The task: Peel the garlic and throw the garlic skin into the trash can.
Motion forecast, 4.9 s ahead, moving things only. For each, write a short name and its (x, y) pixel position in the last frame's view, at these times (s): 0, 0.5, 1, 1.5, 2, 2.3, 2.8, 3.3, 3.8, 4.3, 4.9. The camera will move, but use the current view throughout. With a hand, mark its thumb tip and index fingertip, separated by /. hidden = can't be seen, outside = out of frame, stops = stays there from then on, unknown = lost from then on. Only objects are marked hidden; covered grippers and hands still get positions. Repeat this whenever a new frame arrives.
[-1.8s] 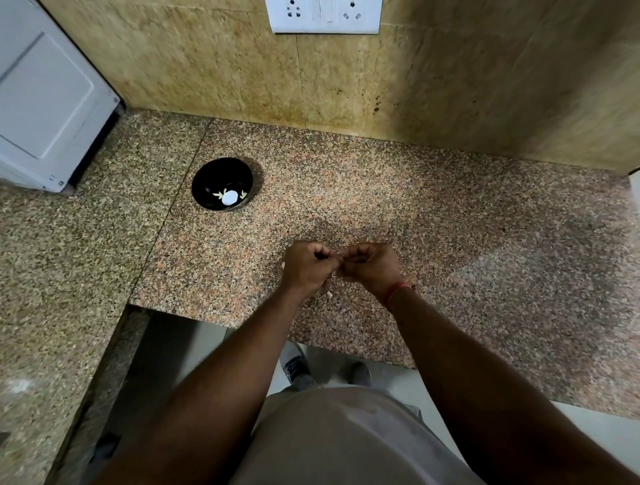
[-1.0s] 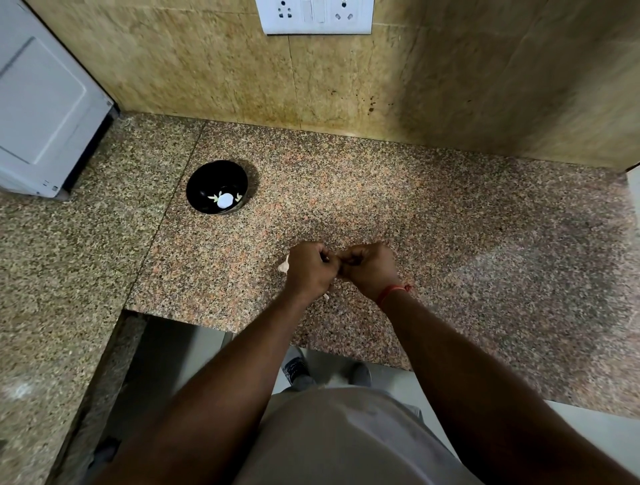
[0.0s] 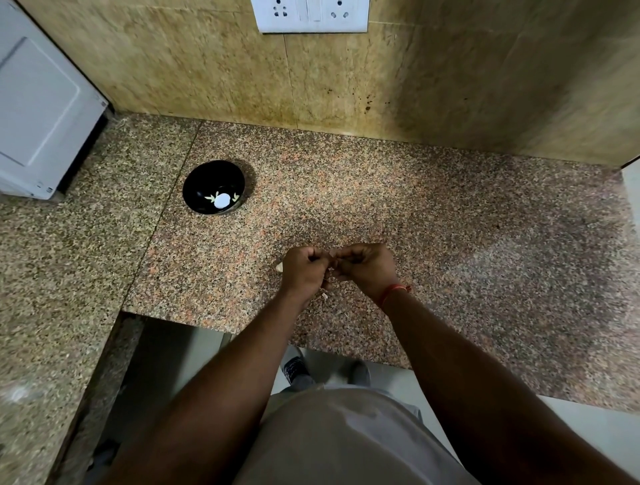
small garlic clove: (333, 258) (332, 257) (333, 255) (340, 260) (341, 265) (339, 265) (343, 264) (341, 265) (341, 268) (349, 273) (350, 275)
left hand: (328, 257)/(329, 265) (326, 252)/(329, 262) (321, 251)/(324, 263) (326, 269)/(325, 267) (337, 271)/(335, 269) (335, 269)/(336, 272) (336, 266)/(334, 278) (335, 266)/(333, 276) (325, 276)/(331, 267) (333, 278)/(334, 286) (347, 280)/(345, 276)
right hand: (338, 264)/(336, 258) (333, 262)/(334, 257) (333, 258)/(335, 252) (342, 268)/(341, 255) (344, 271)/(343, 263) (342, 272)/(344, 263) (347, 268)/(344, 261) (346, 270)/(342, 265) (344, 275)/(344, 266) (351, 278)/(353, 265) (354, 281)/(356, 273)

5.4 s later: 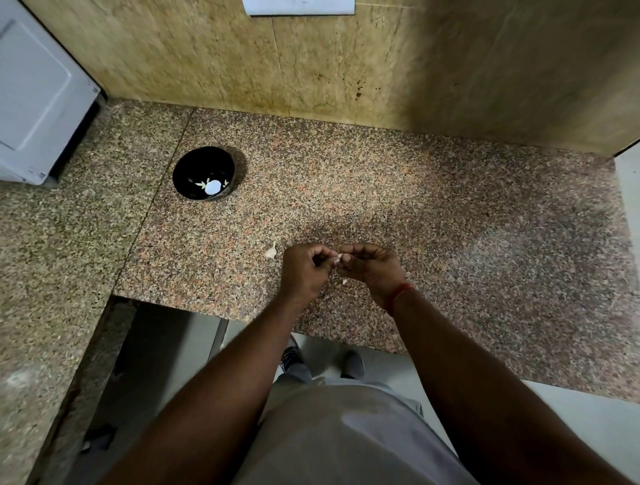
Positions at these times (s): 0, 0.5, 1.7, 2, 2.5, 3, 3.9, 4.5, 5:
small garlic clove: (339, 257) (339, 256) (341, 254) (341, 255) (340, 254) (337, 254) (358, 261) (367, 258) (367, 258)
papery garlic skin pieces: hidden hidden hidden hidden hidden (329, 253) (316, 272) (318, 278) (310, 281)
left hand: (336, 261)/(335, 257) (334, 260)/(335, 262) (336, 258)/(335, 263) (337, 257)/(335, 261) (333, 256)/(334, 262) (325, 255)/(328, 263) (311, 276)/(318, 273) (312, 280)/(321, 281) (302, 288)/(306, 284)
right hand: (345, 262)/(343, 254) (345, 261)/(344, 255) (346, 260)/(347, 253) (347, 260)/(346, 253) (347, 258)/(345, 253) (341, 259)/(340, 252) (363, 271)/(361, 262) (358, 280)/(352, 269) (354, 278)/(349, 281)

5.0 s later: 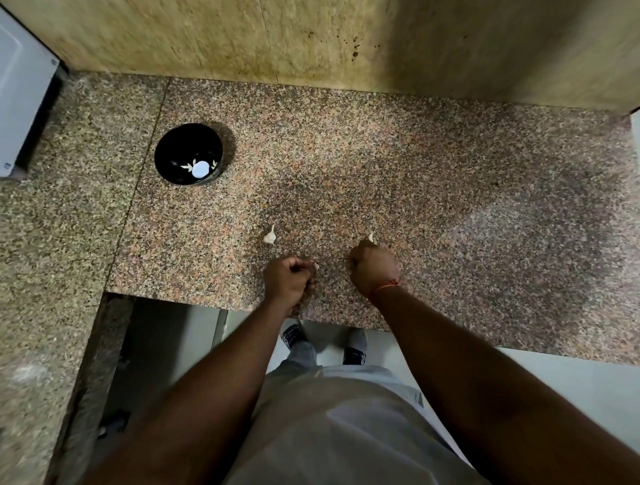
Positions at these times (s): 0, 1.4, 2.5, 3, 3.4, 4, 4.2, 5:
papery garlic skin pieces: (314, 266) (305, 273) (264, 330) outside outside outside outside hidden
left hand: (306, 274)/(309, 270) (301, 278)/(304, 277) (255, 341)/(257, 339) outside outside outside outside outside
right hand: (359, 260)/(354, 264) (341, 279)/(338, 286) (275, 325)/(273, 327) outside outside outside outside outside

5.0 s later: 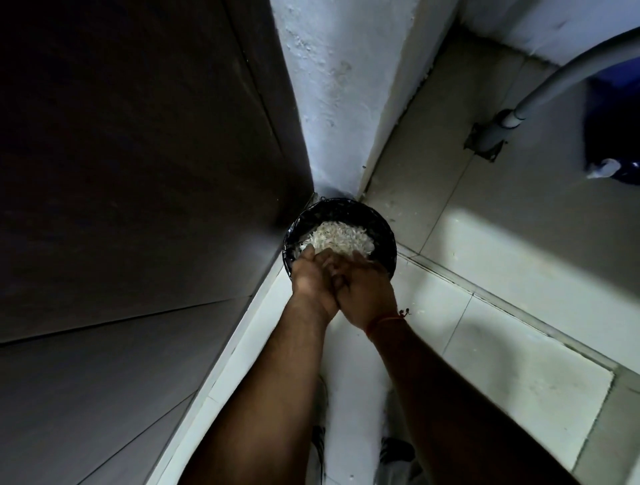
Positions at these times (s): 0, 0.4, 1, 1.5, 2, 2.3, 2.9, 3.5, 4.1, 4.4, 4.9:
left hand: (313, 247)/(339, 249) (326, 256)/(338, 251) (328, 265)/(339, 261) (351, 289)/(368, 290) unknown
right hand: (344, 273)/(339, 253) (346, 275)/(346, 250) (336, 275)/(322, 253) (371, 326)/(370, 299) unknown

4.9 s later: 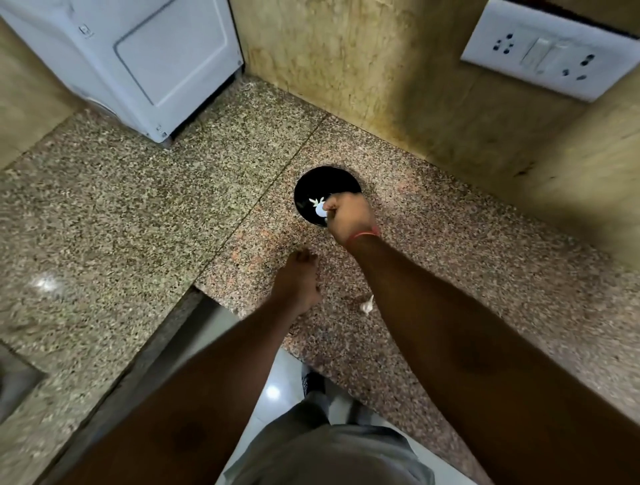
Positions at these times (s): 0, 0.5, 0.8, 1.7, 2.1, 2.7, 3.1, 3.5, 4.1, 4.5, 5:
partial garlic bulb with stem: (367, 306) (364, 304) (367, 315) (368, 303) (371, 314) (356, 297) (346, 288) (345, 285) (341, 282) stops
small garlic clove: hidden hidden hidden hidden hidden hidden hidden (336, 292) (330, 299) (357, 335) (359, 347)
left hand: (318, 291)/(313, 254) (340, 303)/(340, 299) (357, 322)/(357, 318) (362, 307)/(365, 308) (368, 319)/(369, 320) (347, 301)/(344, 304) (336, 290)/(334, 297) (330, 284)/(334, 293) (325, 301)/(329, 305) (353, 332)/(349, 338) (346, 351)/(344, 354)
right hand: (334, 217)/(324, 210) (372, 311)/(356, 302) (361, 321)/(358, 311) (376, 311)/(377, 296) (383, 322)/(381, 312) (360, 316)/(360, 301) (347, 304)/(346, 292) (348, 298)/(347, 290) (347, 291)/(349, 280) (363, 340)/(356, 336) (373, 351)/(366, 352)

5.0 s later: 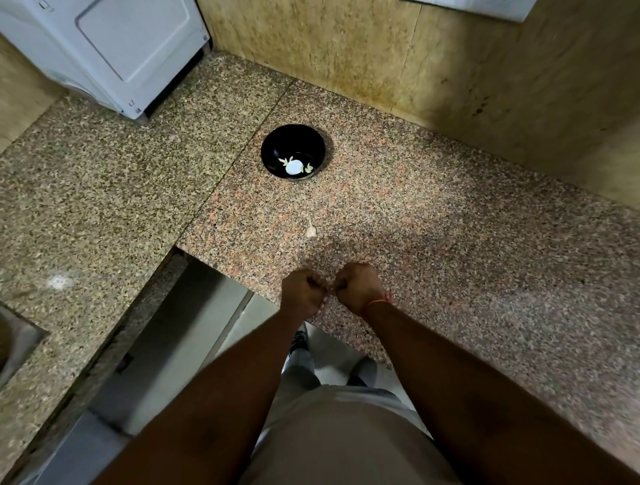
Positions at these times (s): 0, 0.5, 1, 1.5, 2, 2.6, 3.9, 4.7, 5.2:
small garlic clove: (330, 288) (330, 290) (331, 289) (330, 289) (329, 289) (327, 290) (334, 263) stops
left hand: (319, 293)/(318, 296) (325, 289)/(319, 300) (321, 290)/(321, 303) (323, 288)/(322, 301) (321, 289)/(322, 300) (324, 293)/(322, 300) (328, 266)/(327, 264) (327, 267)/(328, 262) (328, 273)/(332, 275)
right hand: (342, 289)/(337, 291) (339, 288)/(340, 293) (335, 287)/(339, 292) (340, 287)/(339, 291) (341, 286)/(339, 290) (341, 287)/(338, 292) (339, 268)/(337, 265) (341, 267)/(338, 261) (340, 266)/(338, 268)

